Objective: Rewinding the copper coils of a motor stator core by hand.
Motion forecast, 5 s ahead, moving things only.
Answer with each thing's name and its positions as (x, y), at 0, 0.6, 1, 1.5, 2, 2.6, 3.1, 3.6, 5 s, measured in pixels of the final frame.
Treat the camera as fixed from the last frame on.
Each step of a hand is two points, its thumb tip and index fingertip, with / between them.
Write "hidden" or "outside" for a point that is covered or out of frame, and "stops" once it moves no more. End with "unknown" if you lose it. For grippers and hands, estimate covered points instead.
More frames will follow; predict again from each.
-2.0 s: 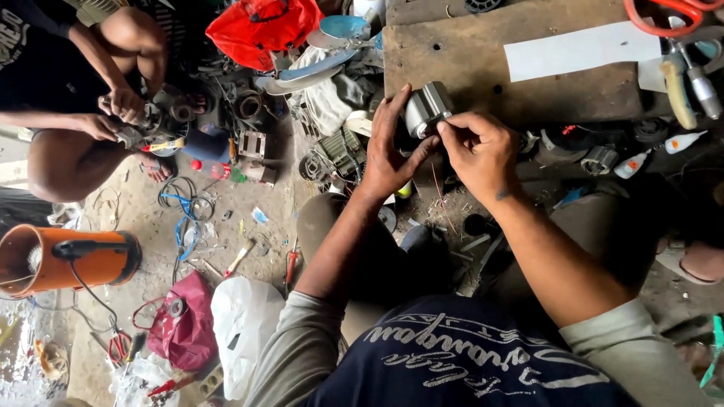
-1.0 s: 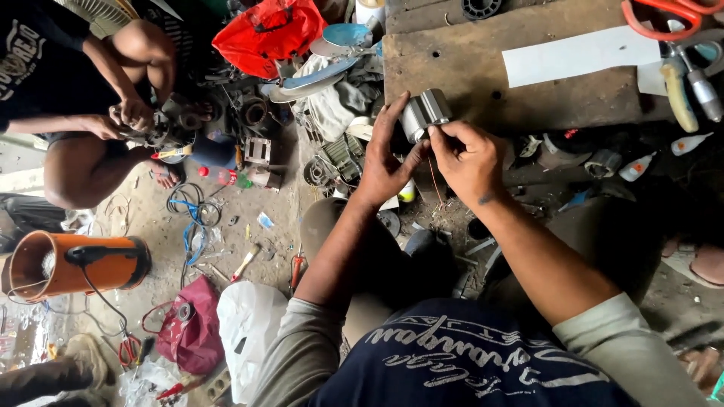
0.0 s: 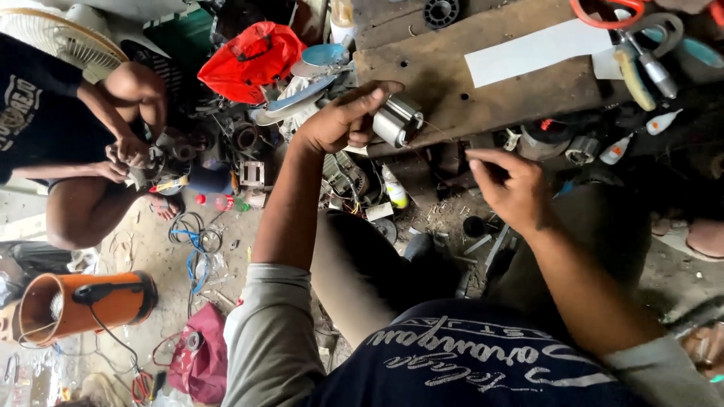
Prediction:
thin copper winding wire: (439, 131) (431, 133) (424, 146) (428, 151) (428, 150) (425, 159) (419, 135) (403, 149) (391, 133)
left hand: (384, 97)/(397, 89) (392, 102)/(394, 104) (406, 154)/(377, 101) (411, 144)/(373, 103) (407, 144)/(376, 112) (407, 134)/(377, 107) (409, 138)/(373, 105) (407, 140)/(369, 104) (397, 143)/(365, 99)
right hand: (475, 163)/(468, 154) (438, 142)/(437, 142) (443, 152)/(437, 147) (450, 155)/(443, 157) (441, 160)/(435, 151) (453, 209)/(440, 194) (430, 163)/(420, 136) (414, 191)/(403, 169) (395, 133)/(394, 131)

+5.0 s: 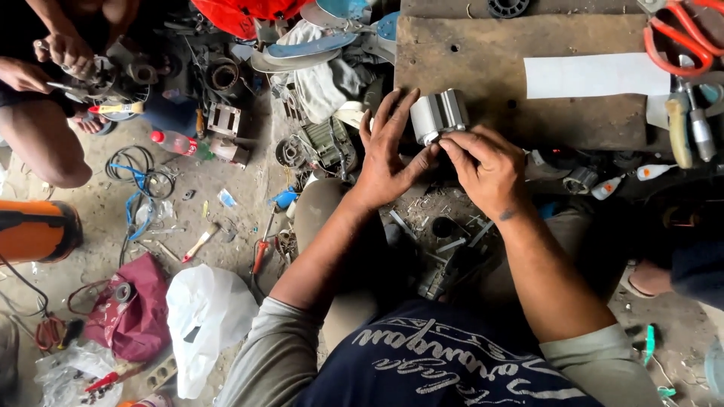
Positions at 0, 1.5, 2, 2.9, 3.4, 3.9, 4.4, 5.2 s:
silver cylindrical stator core: (439, 115) (448, 112) (460, 128) (441, 121) (446, 123) (469, 120) (457, 112) (460, 117)
thin copper winding wire: (439, 139) (465, 152) (467, 145) (472, 143) (473, 157) (485, 156) (470, 162) (467, 162)
left hand: (439, 149)/(414, 90) (445, 150)/(421, 103) (459, 92)/(462, 92) (442, 89)/(436, 88) (446, 94)/(459, 96) (459, 151)/(448, 87) (452, 148)/(435, 76) (451, 148)/(449, 75)
right hand: (445, 140)/(443, 137) (485, 179)/(487, 166) (473, 153)/(475, 144) (481, 149)/(477, 145) (485, 172)/(484, 169) (494, 175)/(492, 170) (486, 173)/(484, 170) (481, 177)/(480, 167)

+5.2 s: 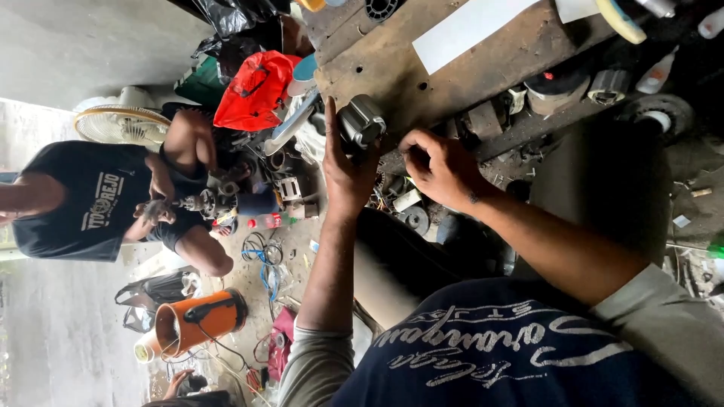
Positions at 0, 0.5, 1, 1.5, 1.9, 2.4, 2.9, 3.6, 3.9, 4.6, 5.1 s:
thin copper winding wire: (389, 150) (402, 154) (385, 140) (382, 182) (365, 151) (365, 149) (374, 146) (388, 137) (387, 134) (386, 138) (379, 142)
left hand: (375, 145)/(326, 101) (381, 147)/(330, 106) (381, 153)/(324, 124) (387, 158)/(319, 127) (379, 151)/(322, 127) (374, 155)/(323, 127) (302, 133)/(308, 98) (341, 139)/(356, 98) (336, 127)/(339, 105) (350, 114)/(350, 120) (370, 160)/(331, 119)
right hand: (409, 156)/(403, 149) (429, 172)/(417, 164) (412, 154)/(393, 144) (403, 215)/(388, 201) (375, 145)/(377, 144) (372, 145)/(380, 142) (377, 139)/(385, 141) (443, 168)/(435, 156) (395, 131)/(392, 128) (393, 137)/(394, 140) (400, 145)/(386, 139)

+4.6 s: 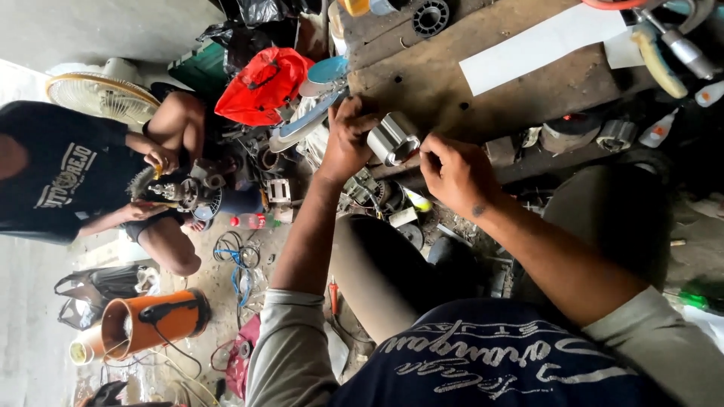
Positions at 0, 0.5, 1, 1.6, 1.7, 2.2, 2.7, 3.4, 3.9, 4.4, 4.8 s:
silver cylindrical stator core: (393, 138) (392, 138) (401, 121) (401, 124) (399, 127) (397, 136) (398, 138) (391, 141) (392, 141) (394, 141) (398, 139)
thin copper winding wire: (416, 150) (410, 153) (413, 147) (420, 156) (419, 158) (436, 172) (410, 188) (409, 150) (405, 157) (408, 150) (411, 150)
left hand: (383, 121)/(382, 127) (397, 169)/(366, 123) (400, 146)/(373, 108) (413, 152)/(372, 108) (411, 153)/(371, 109) (415, 157)/(370, 123) (427, 177)/(373, 133) (411, 159)/(367, 134) (410, 162)/(367, 135) (413, 168)/(370, 133) (386, 125)/(406, 102)
right hand: (423, 150)/(424, 154) (430, 159)/(418, 151) (428, 160)/(420, 152) (442, 175)/(433, 170) (445, 176)/(436, 171) (468, 203)/(451, 195) (420, 209)/(411, 207) (412, 148)/(421, 150) (411, 152)/(419, 156) (409, 150)/(424, 156) (416, 146)/(423, 147)

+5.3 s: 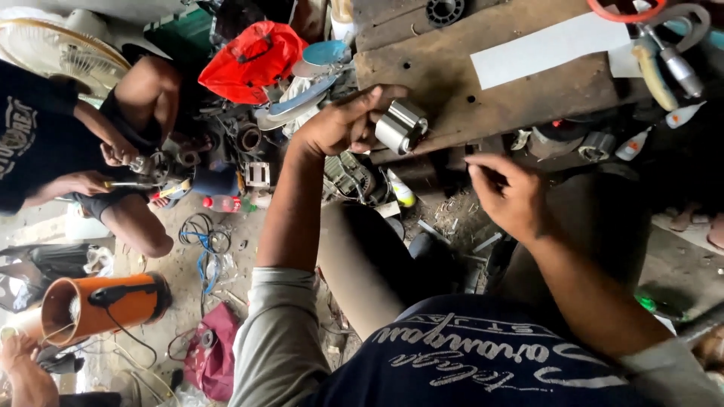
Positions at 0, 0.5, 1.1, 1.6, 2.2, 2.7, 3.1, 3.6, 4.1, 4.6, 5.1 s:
silver cylindrical stator core: (400, 127) (405, 126) (410, 123) (417, 113) (398, 126) (401, 132) (401, 127) (398, 124) (394, 128) stops
thin copper winding wire: (436, 145) (431, 134) (424, 137) (423, 141) (428, 146) (432, 156) (436, 152) (422, 159) (396, 157) (417, 165) (405, 159)
left hand: (377, 94)/(402, 93) (388, 109)/(395, 108) (410, 150)/(378, 113) (408, 131)/(393, 96) (414, 157)/(377, 116) (418, 159)/(382, 116) (417, 153)/(379, 112) (424, 169)/(369, 113) (422, 163)/(367, 118) (412, 161)/(368, 121) (415, 153)/(367, 120)
right hand: (473, 170)/(464, 163) (440, 136)/(442, 132) (440, 146)/(432, 138) (443, 151)/(436, 152) (446, 164)/(438, 163) (459, 176)/(445, 166) (477, 189)/(456, 173) (424, 229)/(413, 212) (408, 177)/(400, 169) (428, 202)/(419, 186) (413, 180)/(405, 175)

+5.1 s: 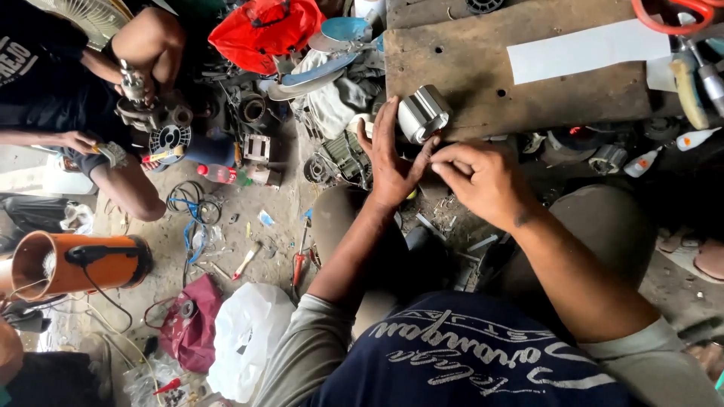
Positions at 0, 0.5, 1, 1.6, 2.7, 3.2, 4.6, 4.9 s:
silver cylindrical stator core: (423, 113) (422, 113) (419, 107) (427, 111) (419, 124) (422, 121) (447, 111) (444, 100)
thin copper winding wire: (433, 145) (431, 131) (427, 127) hidden (437, 142) (446, 142) (451, 137) (449, 132)
left hand: (440, 140)/(394, 98) (436, 141)/(395, 99) (428, 139)/(390, 95) (429, 145)/(398, 99) (413, 104)/(430, 91) (399, 111)/(397, 89) (444, 140)/(427, 93) (431, 116)/(423, 82)
right hand: (439, 168)/(431, 162) (436, 130)/(443, 129) (430, 129)/(439, 130) (445, 126)/(453, 126) (475, 170)/(470, 155) (476, 163)/(472, 157) (465, 136)/(466, 138) (469, 138)/(471, 143)

